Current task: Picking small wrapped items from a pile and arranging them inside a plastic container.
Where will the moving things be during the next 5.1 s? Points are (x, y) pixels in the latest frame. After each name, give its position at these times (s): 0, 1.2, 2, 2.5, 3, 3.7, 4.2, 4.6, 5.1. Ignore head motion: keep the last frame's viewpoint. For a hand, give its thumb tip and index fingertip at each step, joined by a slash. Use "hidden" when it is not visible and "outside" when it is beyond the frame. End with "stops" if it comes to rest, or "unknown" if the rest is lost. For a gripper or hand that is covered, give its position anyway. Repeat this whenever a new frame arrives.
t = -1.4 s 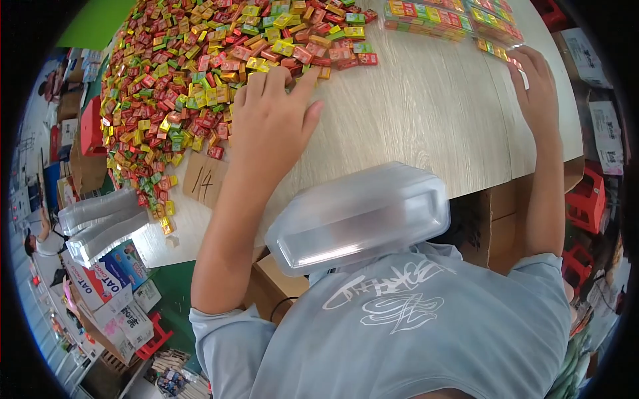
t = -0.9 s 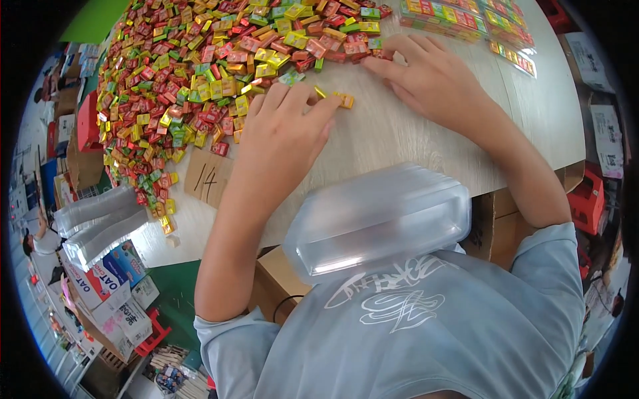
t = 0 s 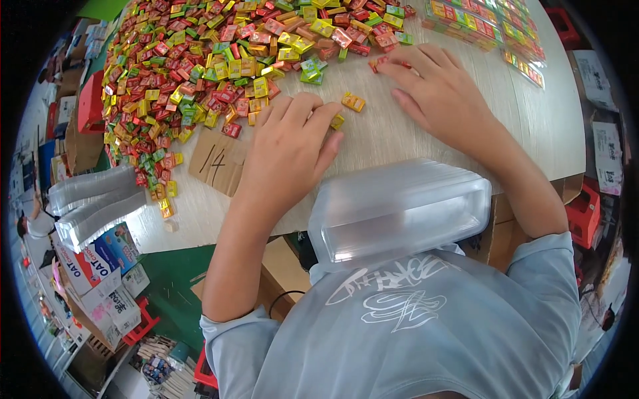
yellow wrapped candy: (336, 122) (319, 132) (319, 132) (319, 132) (319, 132) (283, 154) stops
red wrapped candy: (377, 65) (355, 119) (355, 119) (352, 117) (361, 109) (312, 136) stops
green wrapped candy: hidden (278, 114) (301, 133) (318, 137) (321, 138) (279, 165) stops
green wrapped candy: hidden (309, 70) (382, 127) (377, 112) (371, 97) (342, 115) (323, 129) stops
orange wrapped candy: hidden hidden hidden hidden hidden (261, 116) (252, 158) (268, 174) (269, 169)
pink wrapped candy: hidden hidden hidden hidden hidden hidden (330, 95) (330, 114) (339, 122)
yellow wrapped candy: hidden hidden hidden hidden hidden hidden (330, 80) (322, 99) (308, 96)
cardboard tag marked 14: (217, 162) (217, 162) (217, 162) (217, 162) (217, 162) (207, 162) (200, 157) (207, 170) (207, 174)
left hand: (333, 137)/(336, 107) (288, 154)/(277, 122) (305, 156)/(300, 139) (316, 155)/(311, 142) (334, 138)/(316, 97) (293, 163)/(278, 135) (265, 163)/(250, 152) (273, 178)/(264, 168) (284, 174)/(268, 144)
right hand: (398, 91)/(385, 65) (344, 94)/(325, 81) (399, 131)/(397, 123) (365, 120)/(371, 110) (372, 109)/(359, 97) (312, 126)/(296, 116) (350, 105)/(343, 96) (354, 127)/(346, 118) (347, 134)/(328, 117)

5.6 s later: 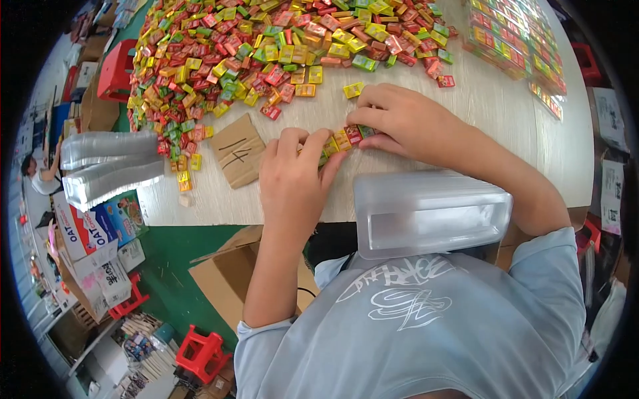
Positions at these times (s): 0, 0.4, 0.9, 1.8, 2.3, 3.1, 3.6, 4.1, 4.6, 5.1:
stack of clear plastic trays: (432, 214) (432, 214) (432, 214) hidden hidden (417, 192) (412, 188) (409, 184) (420, 183) (406, 190)
clear plastic candy tray: hidden hidden hidden hidden hidden (423, 184) (420, 180) (424, 184) (548, 103) (543, 97)
clear plastic candy tray: hidden hidden hidden hidden hidden hidden hidden hidden (419, 175) (394, 180)
orange wrapped candy: (342, 141) (345, 140) (350, 96) hidden hidden (441, 210) (436, 202) (448, 204) hidden hidden
yellow wrapped candy: (330, 147) (334, 146) hidden hidden hidden (419, 206) (414, 198) (427, 201) hidden hidden
red wrapped candy: (353, 135) (353, 136) (360, 92) hidden hidden (451, 195) (447, 189) (464, 190) hidden hidden
green wrapped candy: (323, 158) (323, 155) hidden hidden hidden (397, 205) (393, 196) (404, 199) hidden hidden
green wrapped candy: (365, 131) (366, 135) hidden hidden hidden (470, 201) (465, 198) (478, 193) hidden hidden
left hand: (340, 156)/(326, 134) (344, 157)/(330, 135) (341, 117)/(326, 90) (375, 192)/(378, 158) (390, 236)/(347, 199) (412, 211)/(367, 164) (400, 217)/(332, 125) (406, 221)/(335, 122) (399, 229)/(343, 125) (379, 239)/(307, 135)
right hand: (367, 145)/(356, 123) (365, 145)/(356, 123) (366, 107)/(357, 85) (424, 204)/(439, 179) (417, 245)/(434, 221) (454, 207)/(484, 197) (447, 217)/(473, 200) (475, 212)/(491, 199) (568, 131)/(570, 130) (556, 120)/(562, 111)

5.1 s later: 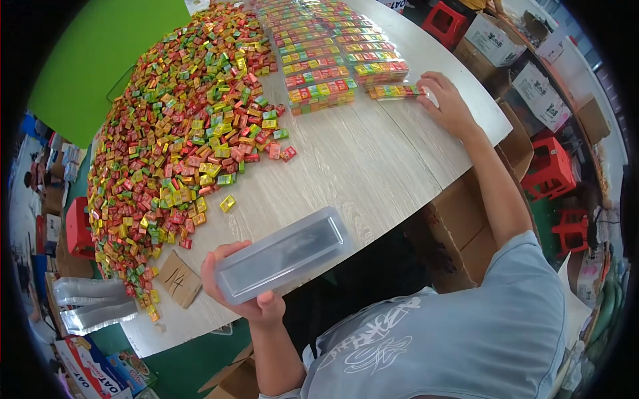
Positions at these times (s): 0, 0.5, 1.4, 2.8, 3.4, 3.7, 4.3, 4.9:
stack of clear plastic trays: (284, 255) (277, 257) (316, 276) stops
clear plastic candy tray: (284, 253) (296, 249) (284, 258) stops
yellow wrapped candy: (228, 203) (228, 203) (231, 202) (250, 216) stops
green wrapped candy: hidden hidden (281, 134) (281, 134) (284, 148) (278, 196) stops
orange wrapped candy: hidden hidden hidden (203, 220) (203, 220) (203, 220) (220, 227) (240, 222)
red wrapped candy: hidden hidden (288, 151) (288, 151) (288, 151) (281, 174) (277, 174) (272, 174)
yellow wrapped candy: hidden hidden hidden (203, 205) (203, 205) (203, 205) (203, 205) (214, 217)
left hand: (268, 300)/(200, 251) (207, 329)/(157, 260) (227, 204)/(223, 194) (262, 220)/(251, 199) (211, 208)/(202, 204) (190, 217)/(186, 212) (216, 233)/(204, 229) (226, 224)/(222, 214)
right hand: (418, 97)/(418, 84) (403, 100)/(409, 80) (305, 157)/(300, 145) (270, 205)/(261, 197) (293, 143)/(292, 133) (287, 190)/(292, 181) (283, 191)/(277, 184) (280, 186)/(291, 179)

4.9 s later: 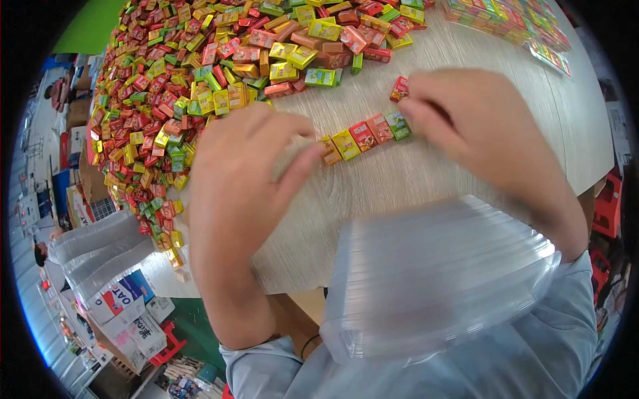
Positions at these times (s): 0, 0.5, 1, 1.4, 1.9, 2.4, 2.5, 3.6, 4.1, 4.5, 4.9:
stack of clear plastic trays: (437, 279) (437, 279) (437, 279) (437, 279) (437, 279) (437, 279) (437, 279) (437, 279) (437, 279) (437, 279) (418, 238)
clear plastic candy tray: (469, 325) (469, 325) (469, 325) (469, 325) (469, 325) (469, 325) (469, 325) (469, 325) (469, 325) (469, 325) (461, 292)
yellow wrapped candy: (345, 145) (345, 145) (345, 145) (338, 138) (382, 247) (411, 287) (412, 286) (421, 284) (423, 276) (424, 271) (425, 265)
red wrapped candy: (362, 137) (362, 137) (362, 137) (357, 134) (446, 237) (445, 281) (446, 279) (445, 274) (453, 279) (479, 275) (479, 275)
pink wrapped candy: (379, 129) (379, 129) (379, 129) (376, 131) (510, 248) (482, 287) (482, 287) (483, 284) (566, 297) (560, 301) (476, 290)
green wrapped candy: (397, 125) (397, 125) (397, 125) (390, 129) (439, 182) (503, 276) (501, 280) (513, 287) stops
orange wrapped candy: (329, 151) (327, 151) (327, 151) (324, 148) (329, 269) (380, 294) (383, 291) hidden hidden hidden (388, 265)
red wrapped candy: (400, 90) (411, 118) (428, 131) (428, 131) (428, 131) (428, 131) (428, 131) (428, 131) (428, 131) (428, 131) hidden
yellow wrapped candy: (284, 134) (297, 151) (311, 158) hidden hidden hidden hidden hidden hidden hidden hidden
left hand: (305, 151)/(300, 134) (283, 159)/(275, 146) (326, 175)/(316, 131) (339, 154)/(331, 124) (386, 261)/(371, 217) (403, 299)/(379, 276) (401, 298)/(385, 278) (434, 287)/(453, 272) (446, 289)/(478, 273) (440, 304)/(450, 290) (392, 296)/(397, 282)
right hand: (411, 113)/(429, 108) (425, 113)/(415, 101) (406, 151)/(381, 102) (384, 143)/(384, 117) (495, 241)/(524, 201) (490, 280)/(513, 270) (492, 284)/(514, 276) (487, 272)/(518, 265) (541, 296)/(570, 317) (540, 293)/(568, 312) (473, 273)/(489, 269)

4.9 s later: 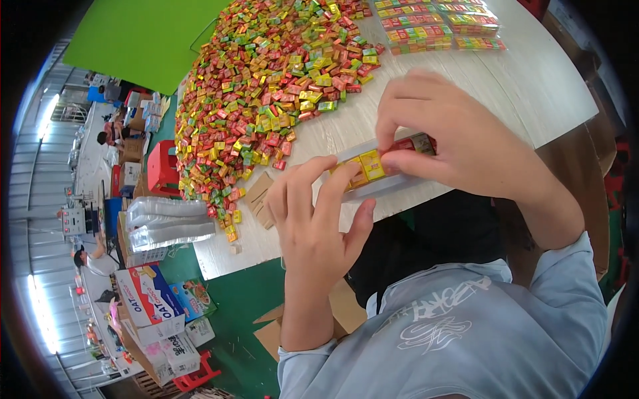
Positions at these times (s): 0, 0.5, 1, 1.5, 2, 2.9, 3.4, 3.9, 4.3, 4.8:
stack of clear plastic trays: (384, 175) (384, 173) (356, 183) (358, 181) (338, 177) hidden hidden hidden hidden (408, 154)
clear plastic candy tray: (384, 163) (387, 162) (361, 174) (356, 177) (339, 176) hidden hidden hidden (335, 175) (406, 140)
yellow wrapped candy: (372, 166) (373, 165) hidden hidden hidden hidden hidden hidden hidden (404, 141)
pink wrapped candy: (389, 157) (392, 160) hidden hidden hidden hidden hidden hidden hidden (421, 134)
orange wrapped candy: (356, 174) (357, 171) (344, 181) hidden hidden hidden hidden hidden hidden (388, 147)
yellow wrapped candy: hidden (340, 177) (333, 185) (336, 183) hidden hidden hidden hidden (330, 178) (370, 154)
left hand: (365, 197)/(354, 168) (374, 191)/(330, 139) (363, 201)/(306, 153) (364, 193)/(293, 143) (343, 186)/(313, 154) (318, 210)/(286, 169) (327, 216)/(289, 181) (336, 201)/(296, 176) (352, 177)/(306, 155) (385, 162)/(343, 133)
right hand: (400, 163)/(396, 148) (411, 179)/(409, 153) (407, 169)/(417, 156) (378, 189)/(363, 159) (369, 181)/(372, 168) (331, 199)/(331, 184) (304, 180)/(296, 166) (355, 190)/(346, 179) (372, 185)/(363, 165) (434, 152)/(426, 124)

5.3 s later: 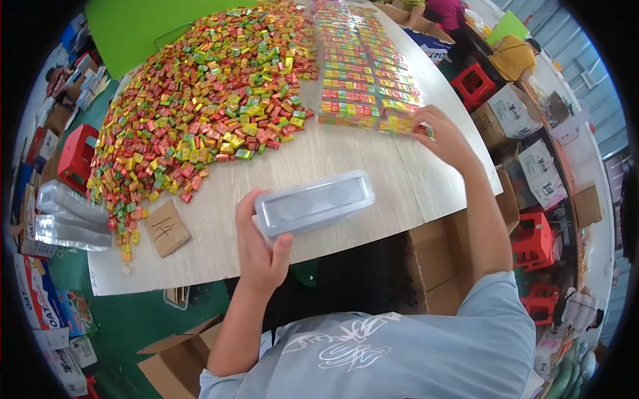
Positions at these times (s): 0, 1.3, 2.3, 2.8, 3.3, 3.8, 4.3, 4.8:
stack of clear plastic trays: (313, 204) (328, 235) stops
green wrapped candy: hidden hidden hidden (242, 187) (246, 189) (246, 189) (234, 197) hidden
pink wrapped candy: hidden hidden (278, 163) (272, 175) (278, 175) (267, 177) (249, 192) (257, 190)
pink wrapped candy: hidden hidden (277, 155) (280, 161) (284, 168) (279, 168) (273, 168) (273, 168)
left hand: (287, 232)/(255, 191) (265, 248)/(237, 201) (248, 196)/(255, 178) (249, 193)/(255, 167) (255, 193)/(258, 174) (244, 196)/(249, 168) (245, 206)/(247, 170) (260, 196)/(256, 175)
right hand: (416, 136)/(417, 127) (414, 135)/(415, 125) (292, 171)/(287, 168) (292, 170)/(290, 163) (294, 169)/(283, 157) (268, 183)/(267, 172) (266, 190)/(263, 178) (297, 178)/(286, 165)

